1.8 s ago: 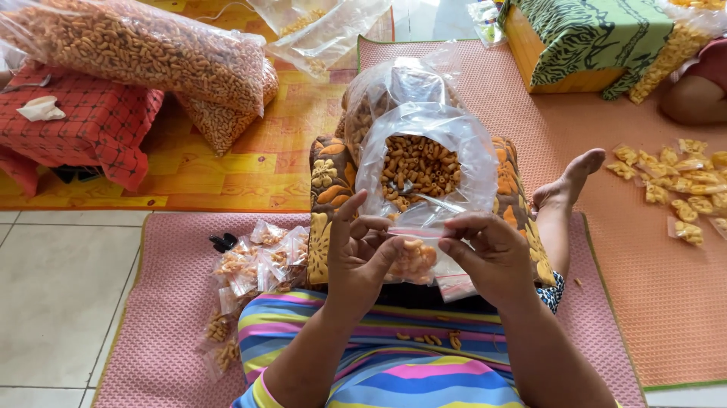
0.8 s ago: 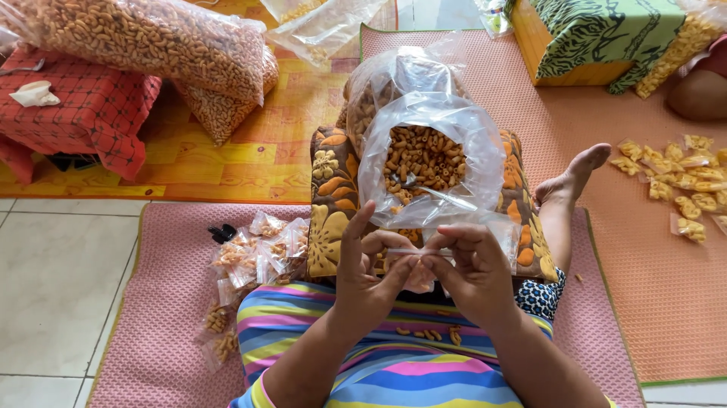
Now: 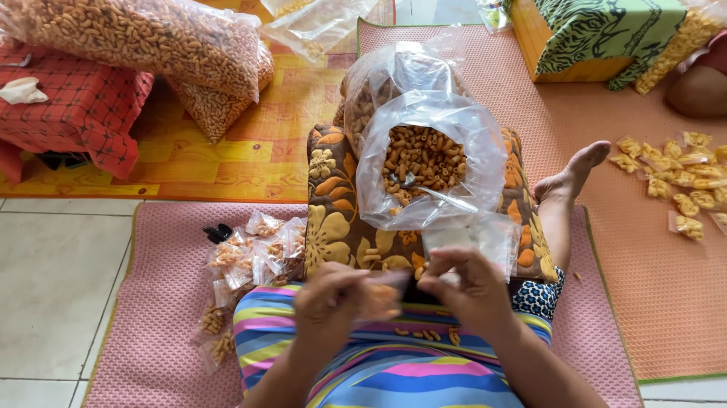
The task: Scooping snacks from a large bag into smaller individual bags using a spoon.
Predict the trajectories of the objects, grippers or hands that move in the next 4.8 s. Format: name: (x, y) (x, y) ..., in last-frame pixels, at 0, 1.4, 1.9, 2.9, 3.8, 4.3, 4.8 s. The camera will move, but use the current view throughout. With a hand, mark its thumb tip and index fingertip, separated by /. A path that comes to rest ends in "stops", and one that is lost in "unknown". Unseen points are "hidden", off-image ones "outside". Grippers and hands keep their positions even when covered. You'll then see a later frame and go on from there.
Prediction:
small clear snack bag: (381, 298) (257, 262) stops
small clear snack bag: hidden (428, 268) (431, 256) (416, 246) (422, 256) (424, 268) (402, 251)
left hand: (367, 290)/(367, 278) (431, 253)/(426, 258) (432, 260)/(423, 247) (419, 245)/(420, 216) (415, 250)/(430, 239) (415, 272)/(411, 275) (418, 265)/(407, 258)
right hand: (425, 292)/(433, 255) (445, 259)/(436, 257) (430, 260)/(432, 257) (425, 255)/(426, 237) (430, 263)/(424, 257) (434, 267)/(443, 249) (434, 207)/(436, 203)

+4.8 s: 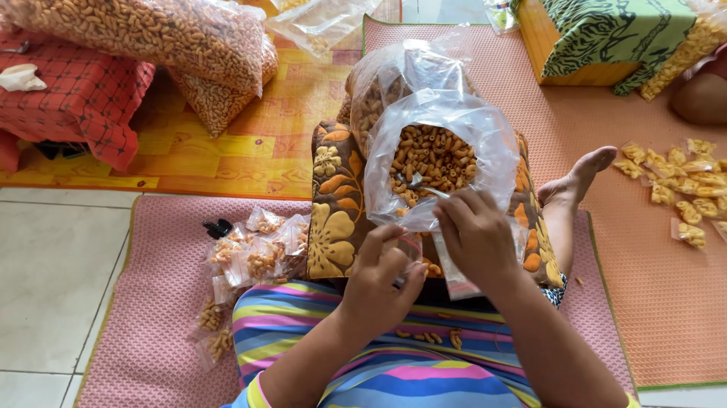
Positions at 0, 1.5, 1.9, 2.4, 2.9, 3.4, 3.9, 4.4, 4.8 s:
metal spoon: (437, 193) (475, 179) (483, 179) (491, 167) (501, 150) (482, 169) (471, 180) (491, 177) (457, 181)
small clear snack bag: (407, 254) (418, 217) (439, 205) (442, 190) (432, 179) (424, 175) (418, 190) (434, 200) (431, 197)
left hand: (423, 268)/(413, 262) (433, 223)/(408, 172) (446, 211)/(435, 154) (441, 191)/(439, 141) (448, 186)/(435, 159) (447, 186)/(430, 193) (441, 205)/(420, 190) (445, 207)/(432, 168) (435, 216)/(430, 190)
right hand: (439, 209)/(441, 205) (507, 182)/(500, 177) (515, 173)/(512, 176) (479, 157)/(486, 157) (539, 171)/(538, 162) (438, 201)/(444, 199) (487, 189)/(490, 187) (518, 164)/(518, 173) (467, 169)/(483, 178)

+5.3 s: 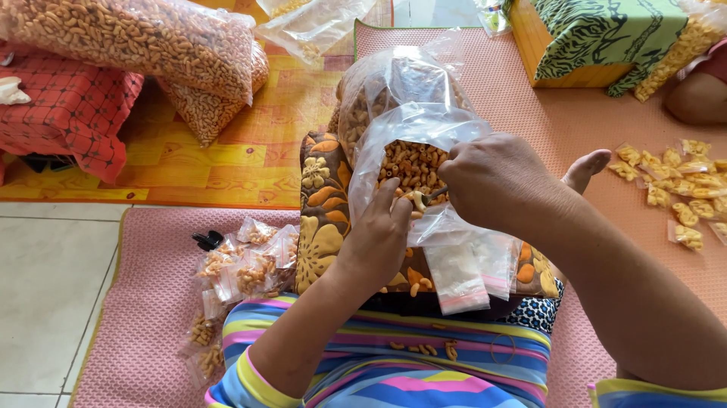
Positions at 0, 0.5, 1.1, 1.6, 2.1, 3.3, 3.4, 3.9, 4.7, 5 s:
metal spoon: (443, 198) hidden hidden hidden (403, 207) stops
small clear snack bag: (411, 205) (417, 175) (419, 184) (434, 196) (436, 236) (411, 271) (411, 274) (404, 282) (373, 343) (295, 287)
left hand: (402, 219)/(403, 208) (422, 198)/(421, 187) (428, 188)/(425, 187) (402, 218)/(391, 183) (423, 247)/(421, 210) (396, 259)/(396, 254) (395, 262)/(394, 255) (391, 270)/(388, 270) (373, 322)/(374, 321) (271, 280)/(275, 280)
right hand: (457, 179)/(465, 183) (463, 174)/(470, 174) (451, 193)/(441, 159) (470, 188)/(457, 186) (459, 240)/(457, 241) (450, 265)/(453, 235) (450, 264)/(457, 234) (441, 285)/(453, 236) (382, 321)/(378, 298) (434, 273)/(438, 260)

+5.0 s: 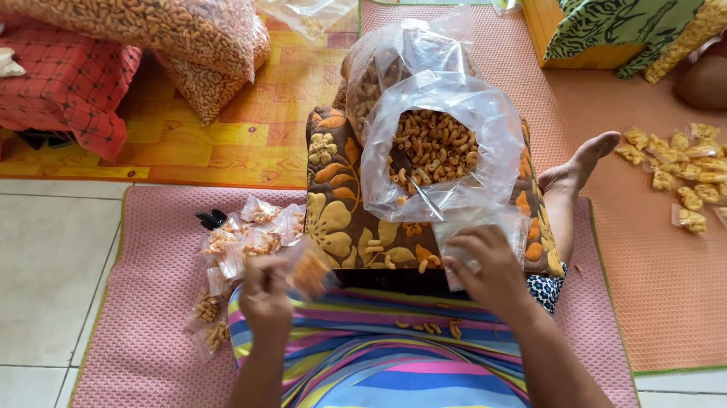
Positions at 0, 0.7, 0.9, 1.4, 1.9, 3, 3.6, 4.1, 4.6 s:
small clear snack bag: (307, 270) (280, 227) (284, 233) stops
small clear snack bag: hidden (525, 216) (516, 233) (418, 280) (443, 278) (429, 265) (423, 264) (395, 249) (377, 253)
left hand: (278, 264)/(282, 265) (278, 238)/(246, 220) (302, 227)/(291, 212) (413, 263)/(411, 259) (421, 268)/(424, 259) (429, 267)/(418, 252) (424, 277)/(427, 266) (410, 271)/(405, 269) (393, 269)/(385, 268)
right hand: (444, 259)/(447, 246) (541, 203)/(534, 210) (521, 220)/(517, 225) (452, 266)/(435, 249) (475, 258)/(474, 255) (444, 273)/(447, 270) (441, 264)/(449, 267) (432, 199)/(442, 198) (446, 190)/(447, 189)

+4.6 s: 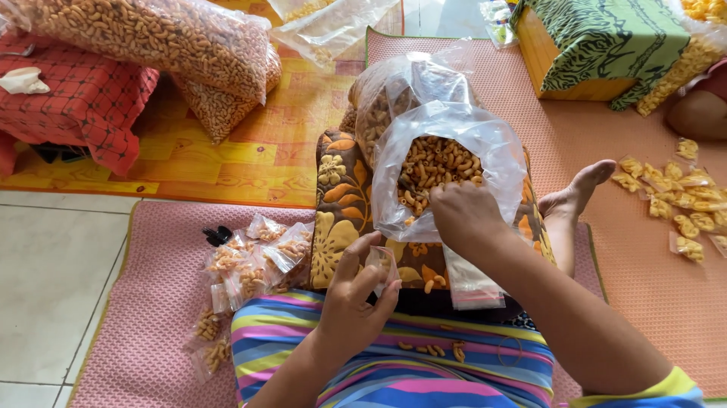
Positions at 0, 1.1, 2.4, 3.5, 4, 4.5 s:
metal spoon: hidden (448, 197) (492, 164) (476, 190) (487, 191) (498, 176)
small clear snack bag: (382, 269) (406, 249) (441, 190) (431, 230) (451, 204) (429, 204)
left hand: (397, 285)/(389, 284) (423, 266)/(402, 219) (454, 201)/(430, 151) (437, 237)/(421, 182) (454, 220)/(449, 164) (440, 216)/(419, 163)
right hand: (447, 207)/(448, 207) (465, 208)/(470, 208) (527, 169)/(531, 183) (511, 204)/(513, 201) (509, 181)/(517, 188) (535, 204)/(533, 193)

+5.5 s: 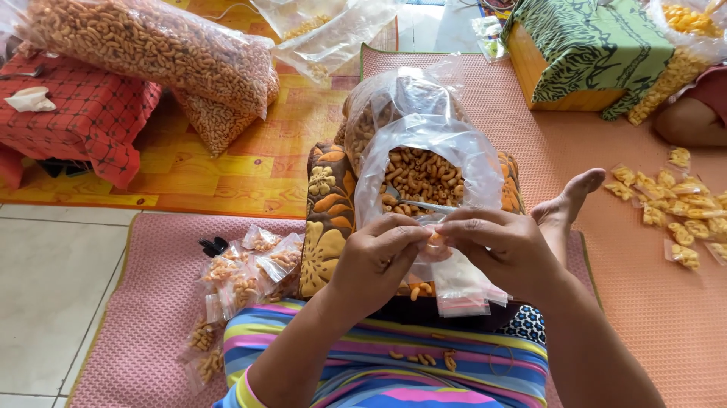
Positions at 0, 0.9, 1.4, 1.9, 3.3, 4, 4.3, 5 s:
small clear snack bag: (433, 244) (429, 295) (426, 308) (414, 307) (237, 268) (245, 287) stops
small clear snack bag: hidden hidden hidden hidden (489, 258) (480, 284) (438, 304) (411, 272)
left hand: (419, 242)/(435, 237) (406, 266)/(413, 246) (409, 289)/(400, 244) (414, 306)/(398, 246) (270, 273)/(262, 262) (458, 312)/(455, 285) (426, 295)/(432, 287) (437, 302)/(418, 277)
right hand: (450, 236)/(438, 236) (458, 279)/(458, 265) (461, 293)/(471, 264) (440, 299)/(457, 264) (485, 253)/(482, 254) (510, 269)/(502, 277) (484, 286)/(485, 256) (430, 298)/(435, 293)

